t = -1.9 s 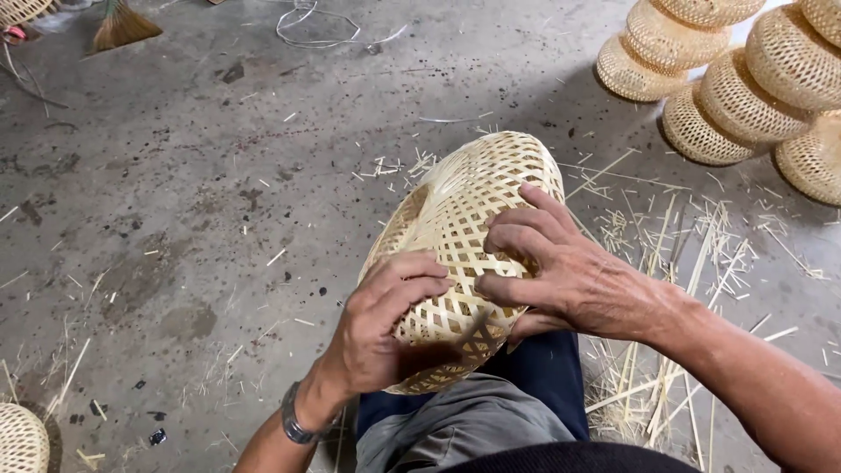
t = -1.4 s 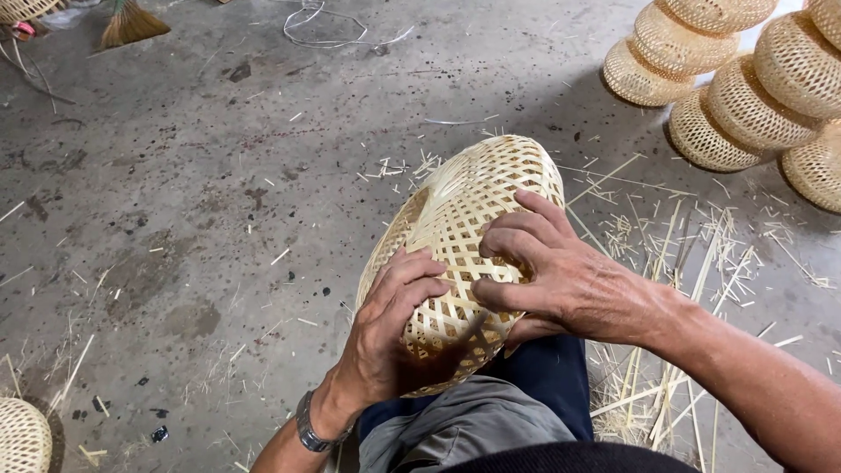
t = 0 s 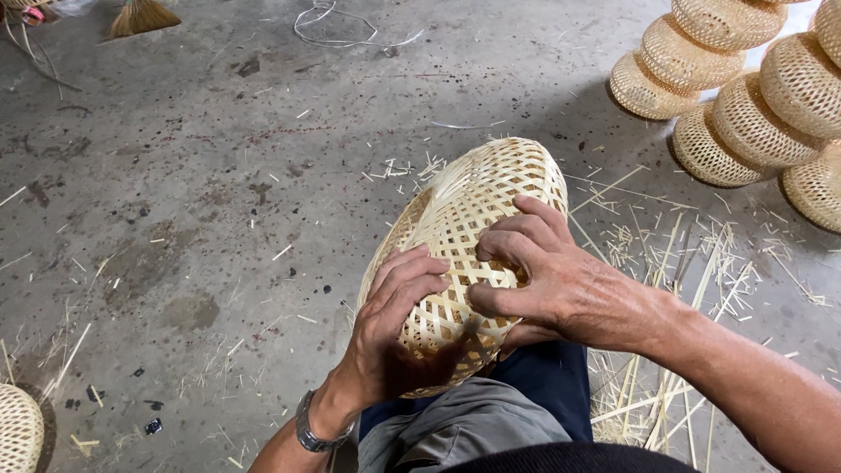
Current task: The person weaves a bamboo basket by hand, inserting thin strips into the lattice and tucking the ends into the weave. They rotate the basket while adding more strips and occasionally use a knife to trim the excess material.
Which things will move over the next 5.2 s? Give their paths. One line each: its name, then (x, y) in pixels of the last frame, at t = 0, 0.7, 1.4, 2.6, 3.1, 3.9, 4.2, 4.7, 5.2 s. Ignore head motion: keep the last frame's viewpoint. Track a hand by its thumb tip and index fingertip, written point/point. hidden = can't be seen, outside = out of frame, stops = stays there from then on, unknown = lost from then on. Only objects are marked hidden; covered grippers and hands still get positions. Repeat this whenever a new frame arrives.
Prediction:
round woven bamboo basket: (461, 261) (461, 259) (452, 264) (445, 260) (428, 260) (419, 275) stops
left hand: (461, 352)/(441, 284) (458, 349)/(435, 282) (433, 322)/(437, 265) (391, 247)/(403, 245) (345, 243)/(379, 239) (407, 312)/(377, 237) (406, 287)/(374, 238) (413, 277)/(370, 238) (413, 278)/(372, 236)
right hand: (497, 345)/(472, 303) (495, 345)/(470, 289) (486, 345)/(457, 280) (480, 348)/(454, 278) (490, 294)/(511, 257) (472, 309)/(485, 290) (468, 316)/(467, 325) (462, 315)/(459, 314) (461, 315)/(460, 312)

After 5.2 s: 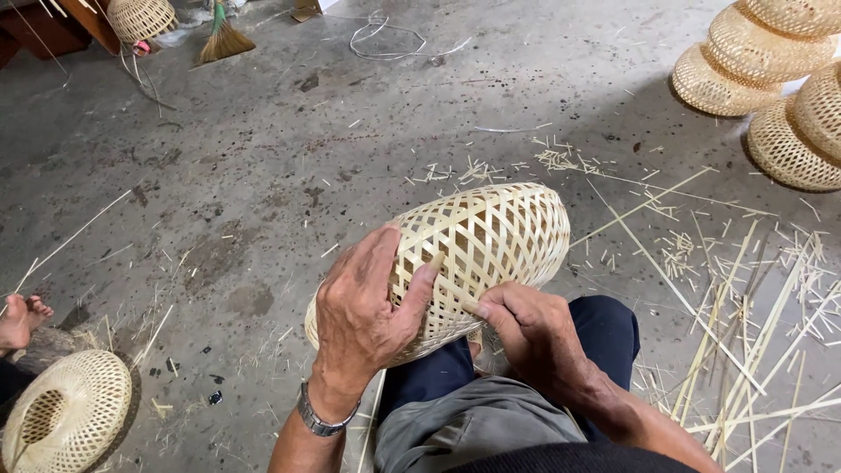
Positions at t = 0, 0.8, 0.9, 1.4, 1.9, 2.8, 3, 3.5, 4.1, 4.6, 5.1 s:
round woven bamboo basket: (443, 271) (448, 275) (448, 277) (445, 212) (423, 203) (387, 148) (377, 145) (417, 175) (430, 168) (423, 159) (433, 174)
left hand: (433, 270)/(394, 229) (389, 211)/(397, 212) (396, 215)/(425, 237) (436, 233)/(426, 214) (439, 239)/(418, 211) (440, 239)/(399, 207) (431, 234)/(395, 208) (411, 214)/(409, 205) (414, 213)/(410, 201) (419, 224)/(405, 203) (379, 219)/(397, 207)
right hand: (485, 310)/(485, 307) (514, 304)/(514, 301) (521, 300)/(521, 299) (516, 280)/(515, 261) (529, 296)/(508, 255) (511, 240)/(515, 191) (505, 239)/(510, 184) (484, 235)/(528, 174) (512, 219)/(548, 168) (491, 238)/(531, 179) (492, 261)/(525, 197)

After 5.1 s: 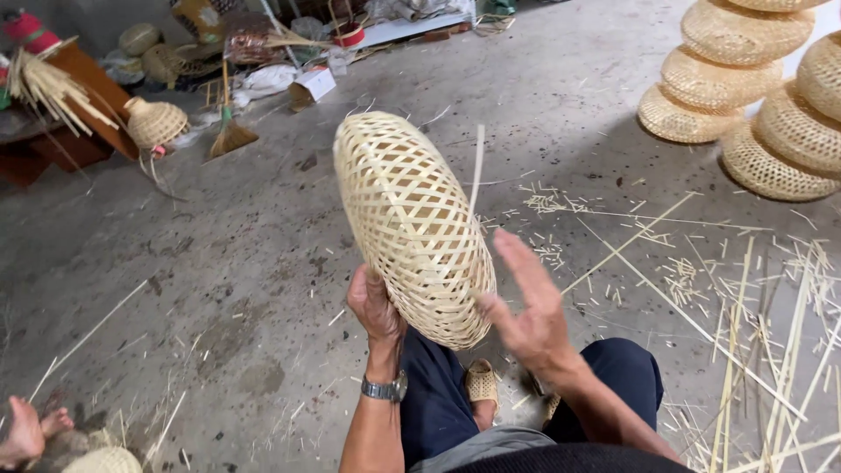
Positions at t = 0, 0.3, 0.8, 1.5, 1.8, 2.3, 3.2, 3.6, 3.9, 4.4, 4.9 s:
round woven bamboo basket: (415, 230) (417, 241) (424, 252) (422, 252) (423, 250) (418, 254) (389, 232) (378, 223) (379, 226) (389, 225) (378, 215)
thin bamboo strip: (477, 177) (482, 189) (509, 197) (510, 208) (511, 211) (499, 208) (565, 216) (576, 232) (568, 239) (566, 258) (565, 274)
left hand: (371, 277)/(387, 264) (355, 274)/(380, 259) (350, 283)/(381, 258) (350, 283)/(383, 258) (354, 283)/(382, 258) (348, 284)/(377, 258) (358, 280)/(364, 271) (360, 288)/(359, 272) (363, 294)/(357, 272) (362, 291)/(359, 266) (367, 286)/(357, 262)
right hand: (473, 301)/(492, 240) (509, 264)/(506, 247) (472, 276)/(468, 257) (463, 289)/(456, 267) (462, 290)/(452, 265) (500, 259)/(498, 252) (512, 275)/(502, 265) (486, 243)/(477, 219) (477, 240)/(477, 231) (481, 243)/(477, 243) (489, 232)/(487, 235)

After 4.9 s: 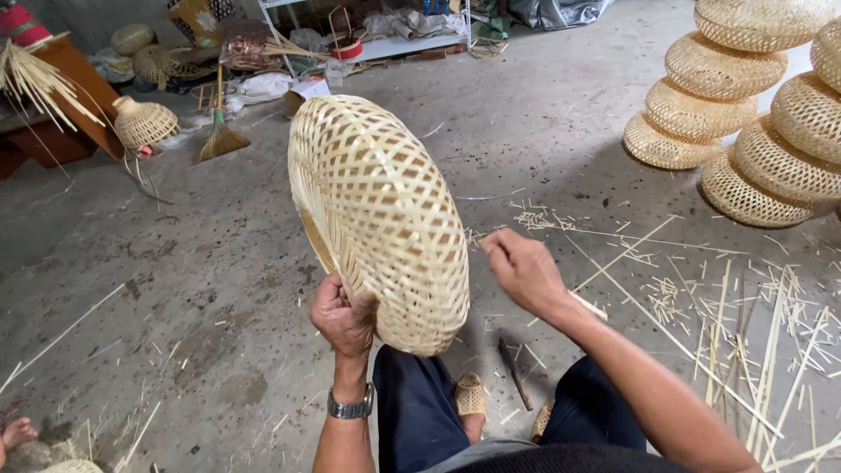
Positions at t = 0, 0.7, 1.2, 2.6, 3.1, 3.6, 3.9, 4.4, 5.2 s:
round woven bamboo basket: (378, 225) (392, 279) (393, 289) (403, 294) (401, 292) (375, 287) (375, 288) (372, 280) (399, 285)
thin bamboo strip: (559, 289) (474, 303) (467, 308) (468, 297) (466, 289) (498, 339) (497, 344) (494, 335) (500, 340)
left hand: (365, 294)/(355, 270) (333, 271)/(358, 265) (344, 283)/(363, 270) (347, 270)/(366, 260) (362, 290)/(371, 272) (353, 289)/(349, 272) (348, 290)/(344, 274) (350, 291)/(340, 271) (338, 291)/(356, 271)
right hand: (486, 246)/(484, 249) (451, 320)/(455, 281) (436, 329)/(449, 280) (440, 307)/(459, 265) (446, 295)/(461, 258) (424, 350)/(432, 300) (417, 373)/(416, 323) (428, 366)/(425, 320) (435, 362)/(436, 316)

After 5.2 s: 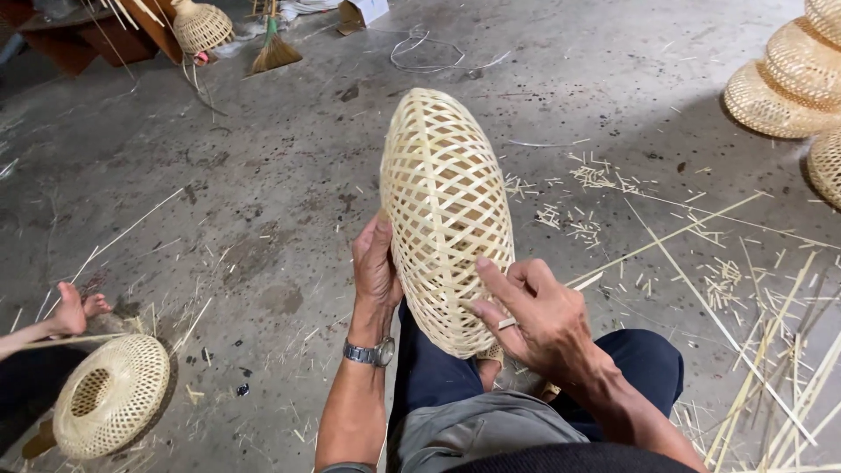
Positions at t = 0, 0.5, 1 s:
round woven bamboo basket: (447, 223) (457, 239) (444, 214)
right hand: (475, 310)/(484, 262) (475, 310)/(484, 261) (483, 275)/(512, 217)

